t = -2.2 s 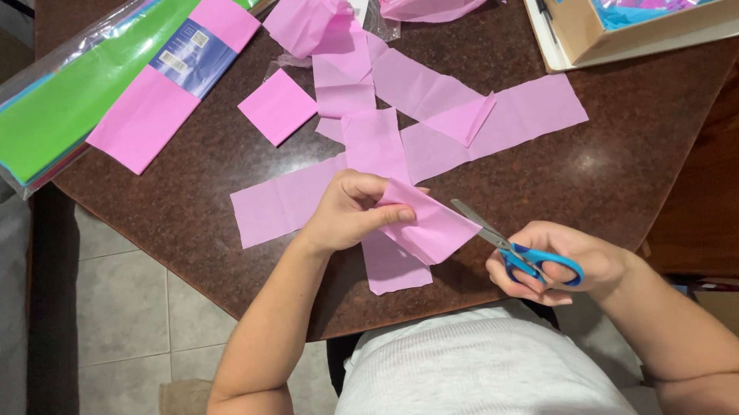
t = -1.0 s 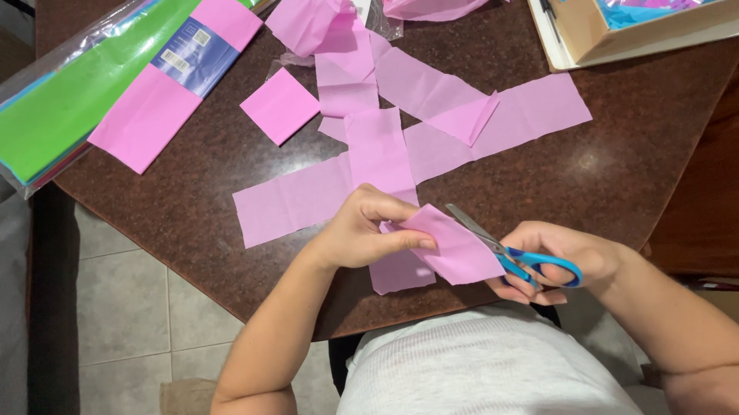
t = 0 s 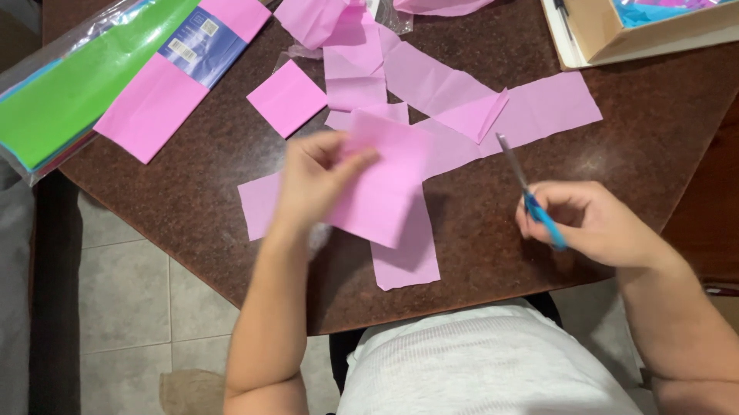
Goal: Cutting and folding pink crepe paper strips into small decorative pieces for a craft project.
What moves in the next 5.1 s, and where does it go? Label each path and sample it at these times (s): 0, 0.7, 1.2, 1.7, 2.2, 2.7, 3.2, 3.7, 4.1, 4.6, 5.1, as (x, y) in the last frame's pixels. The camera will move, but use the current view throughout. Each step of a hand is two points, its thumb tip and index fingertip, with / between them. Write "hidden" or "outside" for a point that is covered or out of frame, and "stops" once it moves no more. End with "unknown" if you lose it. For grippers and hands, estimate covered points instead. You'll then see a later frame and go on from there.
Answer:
folded pink crepe paper piece: (378, 179) (320, 183) (308, 178) stops
medium pink crepe paper strip: (404, 236) (404, 236) (393, 185) (416, 157) (415, 167) (416, 147) (456, 177) (460, 169) (461, 164) (462, 168) (435, 193)
left hand: (378, 155)/(375, 152) (353, 159)/(326, 112) (410, 180)/(324, 85) (398, 158)/(406, 166) (370, 121)/(410, 154) (417, 155)/(416, 149) (447, 193)/(449, 155) (450, 214)/(449, 168) (451, 203)/(451, 173) (445, 210)/(447, 193) (432, 196)/(433, 180)
right hand: (525, 227)/(535, 237) (482, 156)/(497, 154) (394, 125)/(401, 109) (444, 142)/(436, 137) (440, 170)/(432, 181) (470, 130)/(436, 153) (444, 163)/(453, 147) (462, 138)/(468, 118) (471, 128)/(477, 109) (465, 129)/(474, 104) (521, 135)/(525, 120)

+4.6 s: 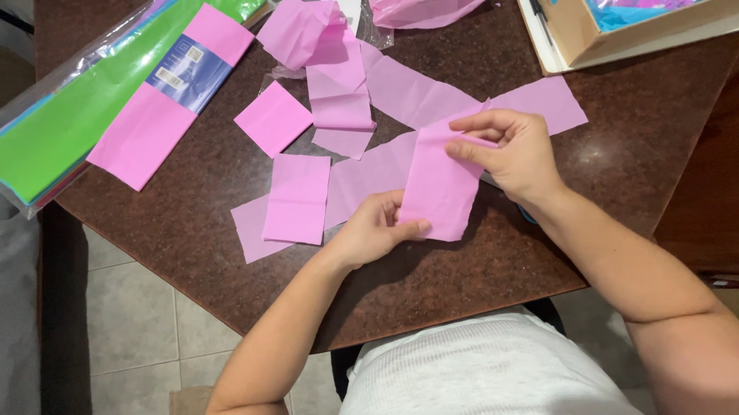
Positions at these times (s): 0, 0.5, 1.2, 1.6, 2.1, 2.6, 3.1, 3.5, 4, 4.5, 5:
blue-handled scissors: (517, 204) (517, 204) (571, 236) (554, 269) (532, 267) (524, 268) (529, 277) (517, 276) (515, 280) stops
medium pink crepe paper strip: (443, 184) (416, 211) (416, 226) (421, 224) (428, 237) (429, 242) (433, 244) (443, 256) (449, 264) (448, 270) (455, 277)
left hand: (431, 224)/(434, 207) (415, 214)/(416, 197) (414, 223)/(416, 214) (417, 231)/(425, 213) (429, 252)/(432, 226) (427, 258)/(439, 230) (425, 262)/(432, 238) (433, 273)/(444, 243) (443, 284)/(453, 265) (445, 289)/(457, 266) (445, 292)/(458, 264)
right hand: (445, 145)/(453, 119) (497, 150)/(500, 136) (557, 258)/(560, 269) (606, 289)/(573, 320) (579, 276)/(544, 310) (575, 287)/(540, 315) (578, 301)/(561, 311) (561, 294)/(548, 312) (559, 301)/(547, 313) (552, 298)/(543, 316) (564, 287)/(535, 316)

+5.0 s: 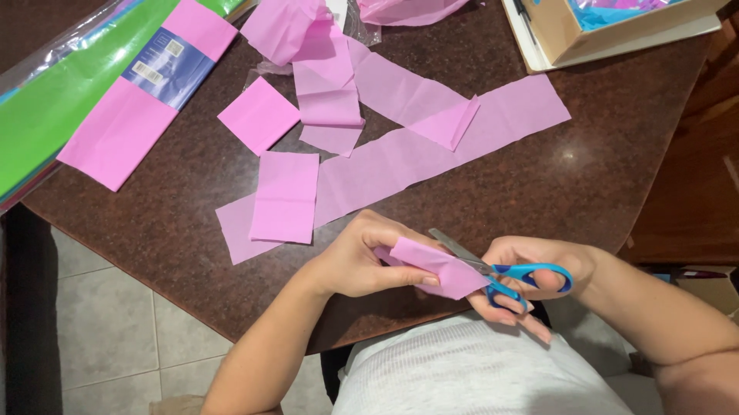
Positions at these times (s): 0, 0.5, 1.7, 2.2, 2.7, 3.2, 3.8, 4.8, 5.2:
blue-handled scissors: (498, 272) (497, 276) (487, 266) (519, 193) (476, 214) (457, 225) (480, 234) (541, 204) (541, 204)
medium pink crepe paper strip: (442, 270) (444, 269) (455, 276) (308, 221) (284, 198) (298, 224) (216, 217) stops
long pink crepe paper strip: (395, 160) (395, 160) (395, 160) (395, 160) (395, 160) (395, 160) (395, 160) (434, 182) (469, 174)
small bright pink paper square: (259, 115) (259, 115) (259, 115) (259, 115) (259, 115) (278, 148) (280, 141) (281, 152) (281, 152)
left hand: (432, 286)/(445, 256) (433, 283)/(439, 269) (444, 287)/(448, 272) (307, 200)/(309, 183) (289, 176)/(250, 151) (293, 197)/(276, 197) (311, 170)/(315, 173) (339, 286)/(333, 254) (407, 300)/(391, 266)
right hand: (548, 276)/(520, 307) (545, 292)/(535, 301) (534, 283)/(515, 303) (539, 225)/(523, 236) (467, 240)/(483, 232) (454, 254)/(474, 237) (501, 244)/(503, 225) (546, 118)/(570, 104) (617, 88)/(662, 65)

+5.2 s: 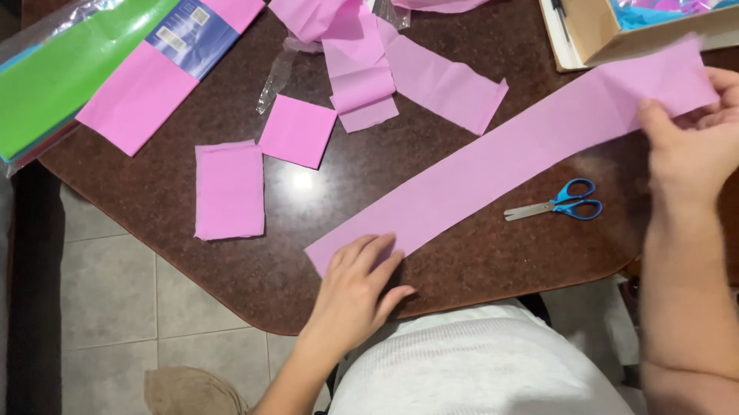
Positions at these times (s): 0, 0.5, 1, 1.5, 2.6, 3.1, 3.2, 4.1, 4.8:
long pink crepe paper strip: (502, 159) (393, 225) (390, 200) (405, 191) (420, 191) (458, 180) (470, 175) (505, 178) (509, 179)
left hand: (413, 289)/(399, 255) (333, 259)/(319, 245) (354, 266)/(342, 250) (350, 264)/(343, 250) (347, 266)/(348, 250) (360, 247)/(366, 228) (362, 247)/(367, 232) (358, 253)/(365, 235) (357, 255)/(363, 237)
right hand: (645, 96)/(695, 76) (394, 247)/(389, 242) (367, 242)/(371, 242) (369, 231)/(366, 230) (367, 258)/(364, 237) (382, 268)/(374, 231) (405, 283)/(397, 222) (489, 180)/(513, 177) (494, 169)/(517, 181)

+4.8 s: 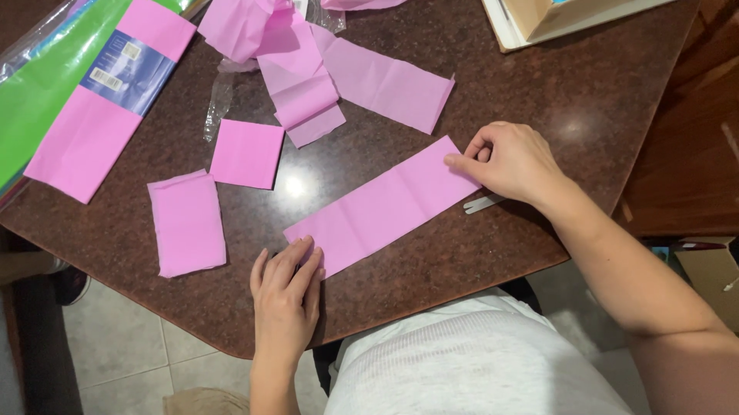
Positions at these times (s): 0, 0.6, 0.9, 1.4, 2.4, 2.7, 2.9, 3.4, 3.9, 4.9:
long pink crepe paper strip: (383, 206) (388, 205) (382, 132) (352, 150) (376, 159) (376, 159) (380, 160) (385, 161) (386, 162) (386, 151)
left hand: (317, 270)/(320, 252) (385, 225)/(352, 123) (380, 104)/(372, 101) (304, 101)/(301, 92) (358, 111)/(340, 153) (358, 112)/(334, 154) (365, 116)/(340, 158) (369, 123)/(343, 129) (370, 125)/(343, 130) (340, 100)/(328, 95)
right hand: (447, 161)/(472, 169) (410, 157)/(396, 114) (408, 60)/(401, 27) (384, 176)/(380, 163) (405, 106)/(408, 91) (408, 102)/(420, 83) (406, 108)/(414, 96) (406, 111)/(415, 107) (406, 113)/(414, 111) (408, 82)/(422, 74)

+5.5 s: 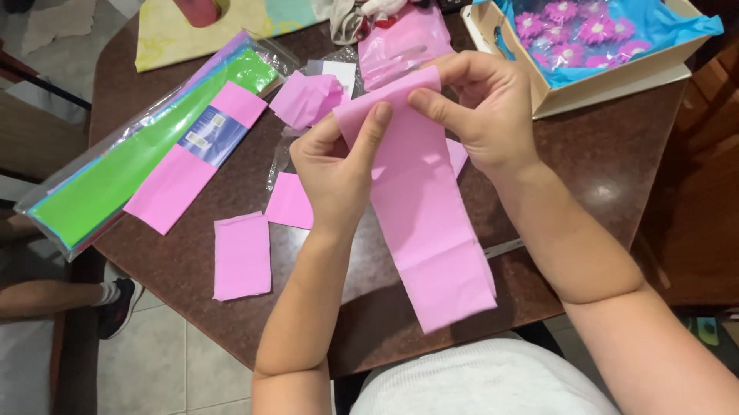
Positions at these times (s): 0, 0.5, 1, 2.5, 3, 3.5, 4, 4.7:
blue-handled scissors: (513, 246) (513, 246) (513, 246) (513, 246) (531, 237) (560, 266) (567, 280) (555, 273)
long pink crepe paper strip: (419, 198) (358, 166) (308, 155) (388, 193) (383, 216) (425, 237) (439, 237) (445, 243)
left hand: (382, 108)/(386, 114) (294, 78)/(303, 96) (227, 73)/(239, 75) (377, 113)/(364, 107) (392, 151)/(399, 142) (453, 207)/(460, 193) (463, 220)/(473, 206) (480, 235)/(494, 218)
right hand: (411, 95)/(421, 85) (361, 203)/(360, 186) (364, 230)/(367, 222) (366, 154)/(374, 130) (547, 244)/(536, 224) (562, 290)/(581, 283) (599, 297)/(578, 322) (588, 291)/(572, 312)

